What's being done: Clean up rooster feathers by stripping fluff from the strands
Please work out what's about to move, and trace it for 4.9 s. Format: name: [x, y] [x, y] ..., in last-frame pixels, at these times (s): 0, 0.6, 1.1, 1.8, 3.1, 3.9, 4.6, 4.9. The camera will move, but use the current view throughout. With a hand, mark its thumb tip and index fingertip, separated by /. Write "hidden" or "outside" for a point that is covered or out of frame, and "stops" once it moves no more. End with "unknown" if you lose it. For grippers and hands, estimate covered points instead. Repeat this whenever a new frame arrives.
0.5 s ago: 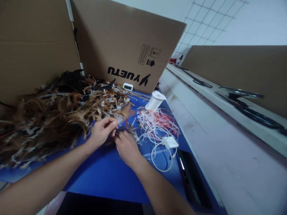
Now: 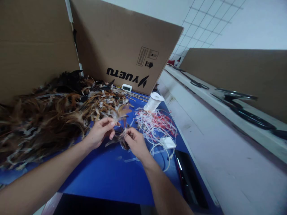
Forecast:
small bunch of brown feathers: [121, 113] [123, 119] [123, 119] [128, 124] [127, 130] [128, 131] [126, 123] [123, 118]
brown feather tuft with grey fluff: [121, 139] [121, 158] stops
left hand: [116, 122]/[115, 125] [119, 127]/[120, 131] [118, 127]/[120, 130] [117, 128]/[119, 130] [117, 135]/[119, 135] [118, 136]/[121, 136] [117, 128]/[117, 131] [118, 126]/[115, 130]
right hand: [125, 135]/[124, 137] [120, 138]/[119, 139] [123, 137]/[119, 134] [139, 126]/[139, 127] [132, 136]/[131, 138] [130, 136]/[128, 138] [152, 122]/[147, 126] [133, 135]/[132, 135]

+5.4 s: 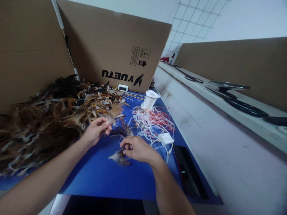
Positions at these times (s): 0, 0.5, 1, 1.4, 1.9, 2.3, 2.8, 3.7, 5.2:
small bunch of brown feathers: [113, 113] [116, 115] [122, 125] [125, 127] [125, 127] [125, 126] [126, 128] [125, 125] [124, 125]
brown feather tuft with grey fluff: [119, 158] [119, 144] [120, 140] [117, 143] [118, 142] [118, 142] [116, 143] [116, 141] [119, 161]
left hand: [111, 123]/[108, 124] [112, 124]/[110, 127] [117, 132]/[115, 134] [118, 134]/[117, 136] [119, 134]/[117, 136] [119, 132]/[116, 135] [119, 133]/[117, 136] [118, 131]/[115, 135] [117, 133]/[117, 136]
right hand: [126, 151]/[121, 150] [125, 142]/[124, 144] [127, 134]/[128, 140] [126, 135]/[125, 138] [127, 134]/[126, 138] [128, 132]/[129, 136] [132, 131]/[133, 135] [137, 129]/[137, 132] [127, 133]/[127, 132]

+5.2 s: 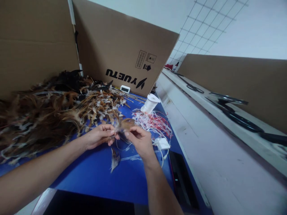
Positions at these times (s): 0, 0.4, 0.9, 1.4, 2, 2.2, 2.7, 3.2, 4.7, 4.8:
right hand: [126, 133]/[126, 132] [132, 131]/[133, 131] [117, 136]/[118, 136] [117, 135]/[119, 137] [124, 131]/[123, 133] [122, 132]/[122, 134] [121, 132]/[121, 135] [121, 132]/[122, 135] [138, 126]/[136, 126] [138, 126]/[136, 127]

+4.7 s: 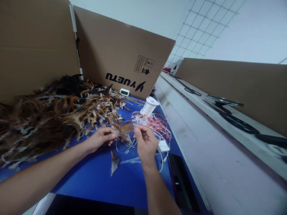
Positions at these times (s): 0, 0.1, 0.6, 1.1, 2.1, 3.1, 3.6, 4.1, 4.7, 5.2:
small bunch of brown feathers: [123, 129] [122, 129] [118, 133] [121, 138] [118, 125] [120, 125] [125, 133] [125, 134] stops
left hand: [118, 135]/[115, 139] [117, 135]/[115, 139] [116, 139]/[115, 144] [117, 145]/[115, 151] [115, 133]/[113, 135] [115, 131]/[113, 135] [116, 134]/[115, 138] [115, 134]/[115, 138] [116, 134]/[116, 138] [115, 135]/[116, 137]
right hand: [137, 129]/[135, 129] [137, 129]/[135, 129] [119, 135]/[117, 137] [118, 138]/[117, 149] [127, 135]/[126, 133] [126, 133]/[125, 133] [122, 132]/[123, 133] [122, 133]/[123, 135] [120, 134]/[122, 136] [120, 135]/[121, 137]

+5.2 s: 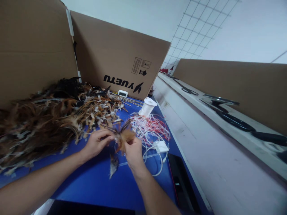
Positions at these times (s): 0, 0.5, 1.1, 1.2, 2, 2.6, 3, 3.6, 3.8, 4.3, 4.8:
small bunch of brown feathers: [124, 137] [124, 138] [122, 130] [121, 130] [123, 132] [111, 120] [111, 119] [107, 116] [107, 114] [109, 115] [112, 118]
left hand: [113, 137]/[115, 139] [113, 137]/[114, 141] [113, 135]/[113, 139] [113, 135]/[113, 139] [114, 137]/[114, 140] [107, 127]/[105, 131] [105, 126]/[103, 129] [103, 123]/[101, 125] [103, 122]/[101, 125] [104, 123]/[102, 125] [107, 125]/[105, 127]
right hand: [118, 137]/[119, 139] [117, 138]/[118, 141] [115, 139]/[118, 140] [116, 139]/[119, 139] [120, 137]/[120, 142] [136, 129]/[130, 135] [136, 128]/[136, 128] [112, 168]/[110, 160] [112, 161]/[106, 162] [124, 138]/[118, 138] [138, 129]/[135, 128]

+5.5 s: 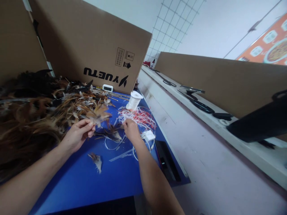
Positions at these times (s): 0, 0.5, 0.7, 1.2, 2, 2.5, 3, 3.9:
small bunch of brown feathers: [99, 115] [100, 116] [100, 116] [100, 117] [100, 117] [99, 116] [100, 117] [103, 121]
thin brown feather: [122, 126] [129, 120] [131, 120] [134, 115] [132, 117] [134, 120] [132, 120] [117, 126]
left hand: [95, 125]/[92, 127] [95, 125]/[93, 128] [95, 125]/[93, 128] [96, 125]/[94, 128] [96, 126]/[94, 128] [96, 126]/[93, 128] [97, 127]/[94, 130] [100, 131]/[98, 132]
right hand: [126, 124]/[123, 125] [129, 122]/[130, 121] [131, 122]/[132, 118] [137, 117]/[140, 115] [133, 122]/[135, 116] [139, 124]/[141, 119] [136, 123]/[138, 120] [119, 129]/[122, 125]

